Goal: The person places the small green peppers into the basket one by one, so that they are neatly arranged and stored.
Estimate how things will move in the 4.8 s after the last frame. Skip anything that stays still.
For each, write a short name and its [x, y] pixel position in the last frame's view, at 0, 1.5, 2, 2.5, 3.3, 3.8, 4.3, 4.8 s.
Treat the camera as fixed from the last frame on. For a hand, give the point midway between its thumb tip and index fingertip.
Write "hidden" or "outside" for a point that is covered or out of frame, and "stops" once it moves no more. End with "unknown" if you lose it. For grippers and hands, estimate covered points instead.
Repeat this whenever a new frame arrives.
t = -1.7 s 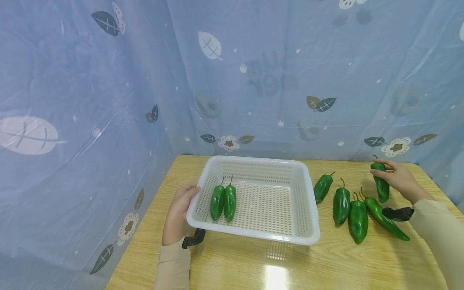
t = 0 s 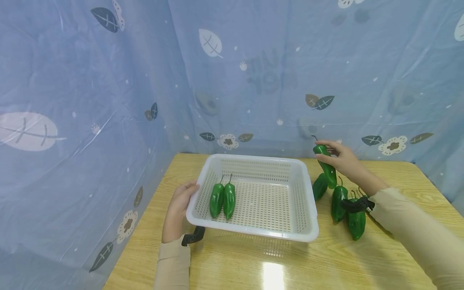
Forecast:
dark green pepper: [327, 165] [252, 187] [246, 195] [244, 199] [240, 201] stops
right hand: [319, 149] [242, 174] [237, 184] [235, 187] [234, 188] [234, 188] [234, 188] [235, 184]

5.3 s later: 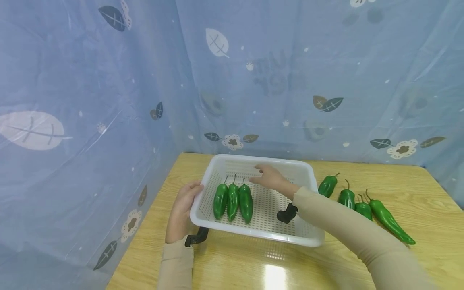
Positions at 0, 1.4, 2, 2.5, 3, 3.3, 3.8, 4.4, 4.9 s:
long light green pepper: [389, 222] [389, 222] [389, 222] [389, 222] [390, 222] [390, 222] [389, 221] [389, 215] [382, 207]
right hand: [253, 172] [326, 145] [366, 179] [378, 198] [376, 205] [375, 206] [372, 207] [380, 196] [376, 187]

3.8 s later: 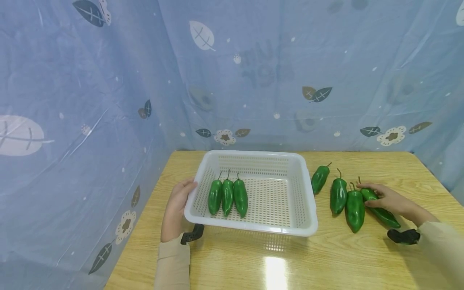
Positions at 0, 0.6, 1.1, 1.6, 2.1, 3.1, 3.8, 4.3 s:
long light green pepper: [379, 208] [379, 202] [373, 194] [359, 181] [335, 168] [269, 176] [254, 189] [254, 193]
right hand: [364, 195] [371, 185] [367, 176] [355, 162] [329, 150] [263, 163] [247, 178] [246, 184]

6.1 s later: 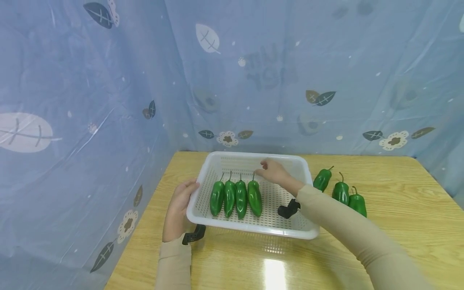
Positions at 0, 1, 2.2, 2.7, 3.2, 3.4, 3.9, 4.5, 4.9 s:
plump dark green pepper: [357, 207] [357, 207] [357, 207] [356, 211] [355, 211] [357, 211] [358, 208] [360, 202] [355, 195]
right hand: [261, 167] [318, 142] [357, 194] [354, 197] [354, 197] [355, 197] [358, 193] [362, 186] [357, 178]

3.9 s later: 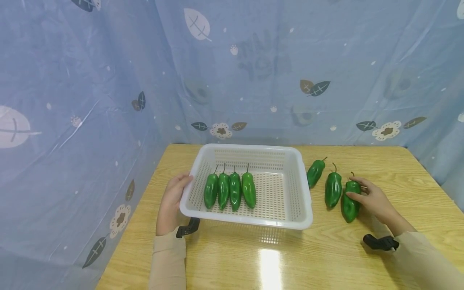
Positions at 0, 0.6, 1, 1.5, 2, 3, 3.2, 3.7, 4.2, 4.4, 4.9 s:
plump dark green pepper: [351, 201] [354, 194] [350, 188] [340, 179] [323, 171] [283, 167] [274, 171] [264, 180] [262, 185] [262, 186] [261, 190]
right hand: [351, 185] [354, 177] [350, 170] [340, 160] [321, 153] [281, 151] [270, 156] [258, 167] [257, 172] [257, 174] [255, 179]

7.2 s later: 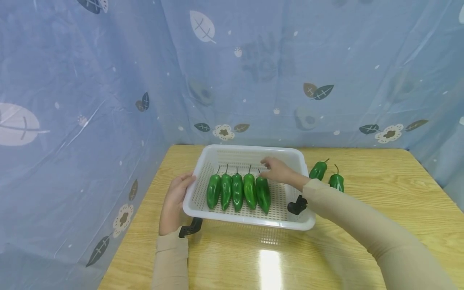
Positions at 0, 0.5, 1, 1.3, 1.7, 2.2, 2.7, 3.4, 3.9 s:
right hand: [262, 168] [269, 156] [293, 138] [318, 144] [337, 160] [337, 173] stops

